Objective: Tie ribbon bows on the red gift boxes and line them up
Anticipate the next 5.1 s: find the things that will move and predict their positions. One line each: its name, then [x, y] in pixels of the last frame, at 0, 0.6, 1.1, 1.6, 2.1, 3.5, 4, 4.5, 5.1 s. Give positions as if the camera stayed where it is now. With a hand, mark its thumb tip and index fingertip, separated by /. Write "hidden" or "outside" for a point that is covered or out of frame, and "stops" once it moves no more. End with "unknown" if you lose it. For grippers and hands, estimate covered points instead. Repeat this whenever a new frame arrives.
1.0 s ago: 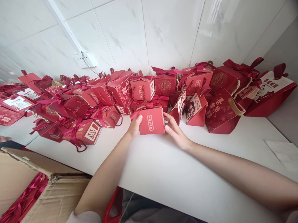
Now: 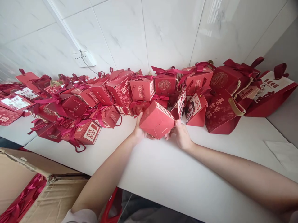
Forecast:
small red gift box with ribbon bow: [157, 120] [158, 120] [157, 120] [154, 115] [150, 118] [144, 115] [144, 118] [147, 128] [142, 131]
left hand: [141, 112]/[158, 119] [143, 112]/[160, 125] [143, 112]/[160, 124] [137, 111]/[150, 111] [130, 112]/[146, 111] [141, 114]/[152, 113] unknown
right hand: [177, 119]/[169, 133] [176, 114]/[168, 131] [176, 115]/[168, 131] [172, 123]/[164, 124] [161, 134]/[168, 111] [160, 134]/[157, 118] [161, 134]/[158, 117] [154, 146]/[161, 115] [164, 131]/[165, 133]

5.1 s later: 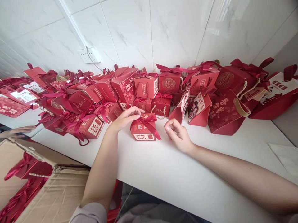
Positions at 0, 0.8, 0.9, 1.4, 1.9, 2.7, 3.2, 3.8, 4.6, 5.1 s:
small red gift box with ribbon bow: [144, 128] [153, 129] [152, 129] [154, 128] [154, 129] [153, 131] [152, 134] [153, 134] [151, 134] [140, 137]
left hand: [140, 115]/[140, 116] [147, 119]/[149, 115] [147, 118]/[151, 114] [147, 117]/[151, 116] [150, 117]/[156, 116] [155, 126]/[158, 116] [151, 122]/[158, 115] [155, 125]/[160, 117] [139, 145]/[141, 114] [142, 151]/[145, 116]
right hand: [166, 128]/[167, 131] [160, 140]/[157, 135] [158, 148]/[152, 143] [148, 170]/[142, 147] [157, 137]/[151, 144] [154, 151]/[154, 158] [163, 164]/[169, 165] [164, 146]/[169, 154] [176, 143]/[172, 143] [158, 168]/[149, 165]

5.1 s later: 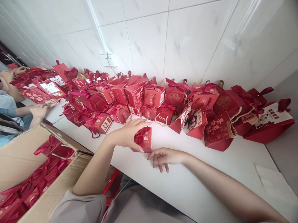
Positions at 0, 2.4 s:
small red gift box with ribbon bow: [143, 139] [49, 157]
left hand: [144, 150]/[150, 122] [54, 159]/[40, 153]
right hand: [154, 166]/[148, 162] [143, 158]/[143, 164]

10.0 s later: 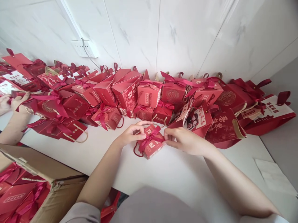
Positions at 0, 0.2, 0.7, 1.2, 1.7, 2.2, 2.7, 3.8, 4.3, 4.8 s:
small red gift box with ribbon bow and red cord handle: [151, 141] [151, 140] [149, 135] [149, 135] [149, 134] [150, 134] [151, 137] [149, 139] stops
left hand: [147, 136]/[140, 138] [146, 132]/[139, 137] [146, 126]/[145, 133] [144, 123]/[150, 127] [144, 123]/[150, 127] [144, 123]/[150, 126] [153, 138]/[141, 134] [146, 130]/[138, 137] [145, 130]/[138, 136] [149, 133]/[138, 134]
right hand: [166, 141]/[170, 143] [167, 137]/[171, 140] [149, 156]/[147, 150] [151, 161]/[151, 156] [151, 167]/[142, 154] [166, 169]/[160, 170] [171, 181]/[162, 178] [158, 139]/[164, 144] [157, 138]/[164, 144] [157, 140]/[165, 148]

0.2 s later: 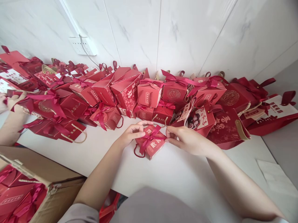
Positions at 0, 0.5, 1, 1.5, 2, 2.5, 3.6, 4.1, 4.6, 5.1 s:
small red gift box with ribbon bow and red cord handle: [151, 142] [149, 136] [149, 136] [150, 135] [151, 135] [152, 138] [149, 140] stops
left hand: [147, 133]/[139, 137] [146, 126]/[145, 134] [144, 123]/[151, 128] [144, 123]/[151, 127] [145, 123]/[151, 126] [153, 139]/[141, 134] [146, 131]/[139, 138] [145, 130]/[138, 137] [150, 133]/[138, 135] [150, 135]/[139, 135]
right hand: [168, 138]/[172, 141] [150, 158]/[147, 151] [152, 163]/[152, 158] [152, 169]/[142, 156] [168, 172]/[162, 172] [173, 185]/[163, 181] [159, 140]/[166, 145] [158, 139]/[165, 145] [158, 141]/[166, 150] [163, 147]/[166, 154]

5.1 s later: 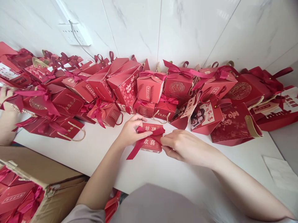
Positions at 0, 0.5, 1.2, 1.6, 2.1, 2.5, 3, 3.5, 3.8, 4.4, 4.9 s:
left hand: [151, 133]/[139, 133] [146, 121]/[148, 128] [144, 120]/[146, 126] [139, 118]/[140, 129] [135, 114]/[137, 129] [138, 116]/[139, 130] [144, 121]/[143, 132] [152, 134]/[141, 135] [152, 147]/[144, 137] [149, 149]/[151, 136] [150, 150]/[149, 133]
right hand: [166, 146]/[168, 153] [168, 145]/[177, 151] [161, 142]/[170, 148] [164, 145]/[169, 150] [167, 146]/[171, 152] [168, 131]/[167, 131] [162, 138]/[159, 132] [162, 139]/[168, 142] [162, 138]/[169, 143] [162, 136]/[170, 140] [162, 136]/[168, 140]

